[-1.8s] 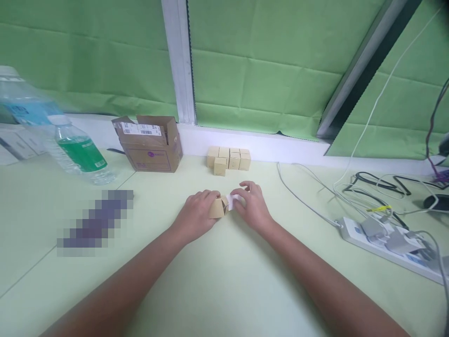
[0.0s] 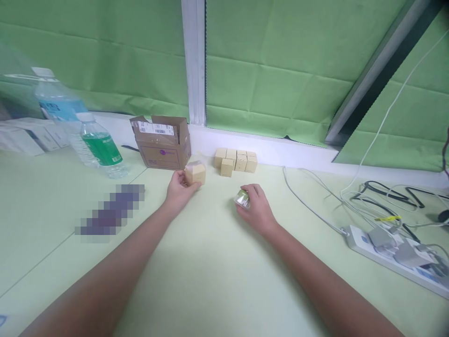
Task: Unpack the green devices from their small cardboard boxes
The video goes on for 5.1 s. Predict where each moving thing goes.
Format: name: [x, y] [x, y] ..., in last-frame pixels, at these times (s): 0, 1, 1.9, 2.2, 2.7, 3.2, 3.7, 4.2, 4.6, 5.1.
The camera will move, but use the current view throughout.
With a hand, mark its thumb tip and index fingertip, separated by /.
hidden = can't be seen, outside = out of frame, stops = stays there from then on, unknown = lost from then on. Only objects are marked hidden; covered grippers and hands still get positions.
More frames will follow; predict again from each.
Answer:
small tan cardboard box: [195, 174] [184, 174] [180, 170] stops
small tan cardboard box: [227, 168] [227, 168] [221, 169] [215, 194] [219, 204] [222, 206] [215, 201] [218, 187] [217, 187] [221, 190]
small green device: [243, 198] [246, 197] [260, 183] stops
left hand: [201, 183]/[189, 175] [191, 181]/[169, 169] [203, 188]/[200, 180] [215, 205]/[217, 187] [217, 210]/[226, 199] [215, 210]/[224, 204] [213, 210]/[223, 192] [219, 187]/[212, 174] [217, 180]/[210, 173] [219, 181]/[213, 173]
right hand: [241, 205]/[239, 190] [245, 205]/[245, 181] [224, 174]/[227, 168] [212, 201]/[219, 186] [224, 211]/[220, 196] [227, 214]/[221, 191] [232, 197]/[232, 190] [230, 208]/[224, 196] [221, 207]/[219, 198] [217, 211]/[216, 200]

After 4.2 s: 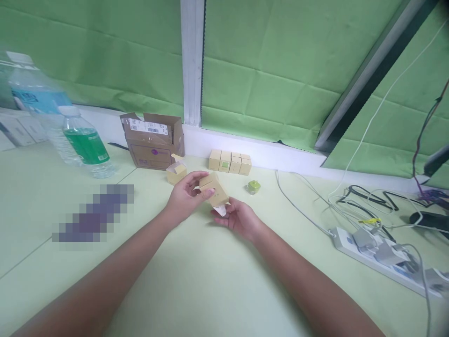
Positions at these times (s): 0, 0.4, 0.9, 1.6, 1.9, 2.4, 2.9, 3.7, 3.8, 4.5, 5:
small tan cardboard box: [214, 190] [212, 190] [217, 193] [214, 193] [204, 181] [191, 176] [180, 176] [169, 177] stops
small tan cardboard box: [235, 165] [235, 165] [235, 165] [235, 165] [235, 165] [235, 165] [235, 165] [235, 165] [235, 165] [234, 164] [229, 173]
small green device: hidden hidden hidden hidden [225, 207] [241, 195] [251, 195] [263, 191] [263, 191] hidden hidden
left hand: [215, 190]/[208, 176] [213, 183]/[206, 176] [215, 185]/[209, 175] [212, 184]/[206, 175] [199, 175]/[194, 168] [184, 182]/[184, 171] [179, 187]/[174, 179] [172, 189]/[163, 179] [173, 188]/[161, 176] [200, 199]/[203, 187] [210, 202]/[206, 178]
right hand: [225, 211]/[219, 199] [216, 211]/[214, 201] [212, 215]/[211, 203] [214, 214]/[213, 203] [218, 202]/[218, 199] [236, 194]/[241, 188] [245, 198]/[253, 194] [259, 194]/[267, 191] [259, 193]/[267, 185] [233, 171]/[236, 164] [228, 181]/[230, 169]

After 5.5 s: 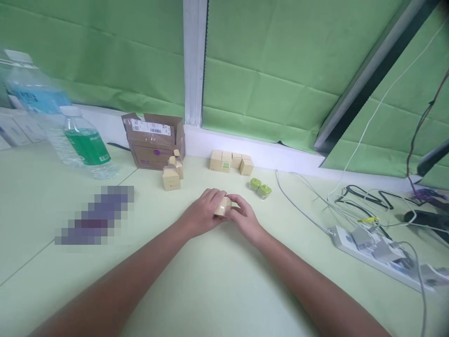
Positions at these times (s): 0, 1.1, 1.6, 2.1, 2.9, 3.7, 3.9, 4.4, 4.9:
small tan cardboard box: [222, 207] [223, 208] [220, 207] [224, 206] [231, 217] [226, 208] [225, 211] [227, 209] [226, 206]
left hand: [228, 215]/[229, 200] [218, 212]/[230, 196] [217, 214]/[230, 197] [217, 213]/[229, 196] [223, 217]/[237, 211] [211, 204]/[236, 194] [210, 202]/[235, 196] [215, 203]/[234, 197] [208, 205]/[230, 195]

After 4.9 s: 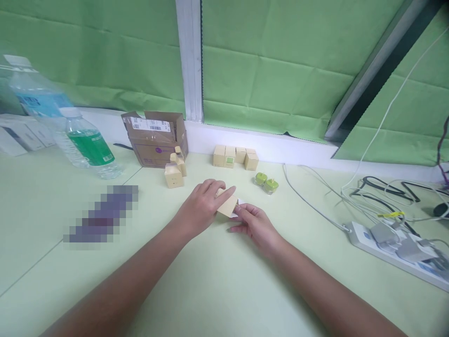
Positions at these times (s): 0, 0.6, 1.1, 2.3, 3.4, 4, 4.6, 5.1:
small tan cardboard box: [227, 202] [200, 183] [192, 182] [168, 179] stops
small tan box with green label: [230, 158] [230, 158] [230, 158] [227, 157] [218, 207] [226, 214] [222, 211] [226, 206]
small green device: hidden [273, 194] [283, 195] stops
left hand: [210, 201]/[232, 190] [208, 189]/[196, 179] [196, 190]/[186, 176] [197, 184]/[190, 179] [222, 212]/[229, 199] [215, 215]/[234, 208] [216, 214]/[231, 201] [223, 210]/[232, 197]
right hand: [236, 207]/[235, 213] [277, 185]/[279, 190] [287, 187]/[288, 184] [234, 166]/[234, 159] [228, 212]/[231, 213] [233, 221]/[232, 194] [241, 205]/[243, 195] [239, 206]/[236, 203]

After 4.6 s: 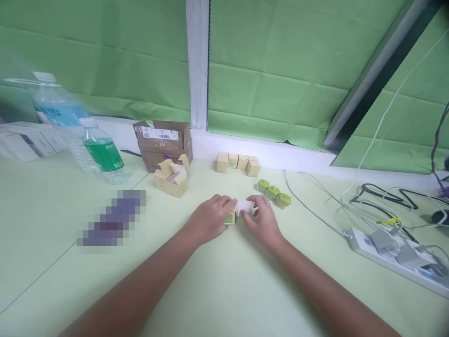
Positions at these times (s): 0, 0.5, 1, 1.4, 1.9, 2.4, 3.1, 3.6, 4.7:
small tan box with green label: [230, 215] [234, 210] [230, 202] [232, 207] [228, 205] [213, 191] [204, 190] [203, 186] [187, 181]
small green device: hidden hidden hidden hidden [240, 227] [253, 206] [255, 202] [254, 204] [290, 198]
left hand: [221, 219]/[237, 207] [229, 215]/[238, 203] [242, 210]/[235, 188] [242, 203]/[232, 188] [233, 195]/[226, 183] [212, 191]/[201, 185] [204, 196]/[202, 184] [215, 198]/[210, 182] [218, 203]/[214, 195]
right hand: [245, 211]/[247, 201] [244, 211]/[241, 208] [244, 211]/[237, 212] [241, 212]/[229, 214] [241, 209]/[227, 215] [258, 205]/[252, 199] [253, 201]/[258, 197] [251, 203]/[256, 199] [286, 202]/[294, 193]

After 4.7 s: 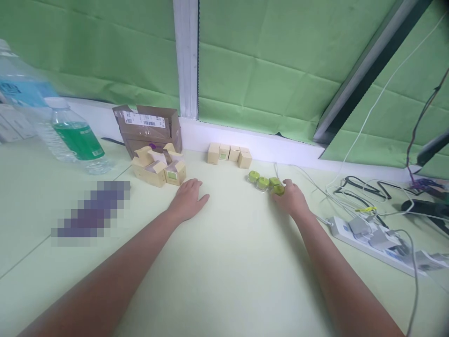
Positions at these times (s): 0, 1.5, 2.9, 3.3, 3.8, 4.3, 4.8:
small tan cardboard box: [245, 159] [242, 158] [222, 210] [226, 211] [223, 208] [221, 200] [219, 197]
left hand: [208, 195]/[204, 186] [207, 196]/[206, 185] [230, 227]/[236, 204] [229, 223]/[232, 209] [228, 220]/[233, 201] [217, 211]/[226, 191] [229, 208]/[225, 182]
right hand: [275, 193]/[283, 185] [239, 160]/[248, 156] [233, 218]/[222, 200] [236, 216]/[224, 200] [243, 195]/[241, 185] [230, 200]/[223, 199] [229, 198]/[220, 201]

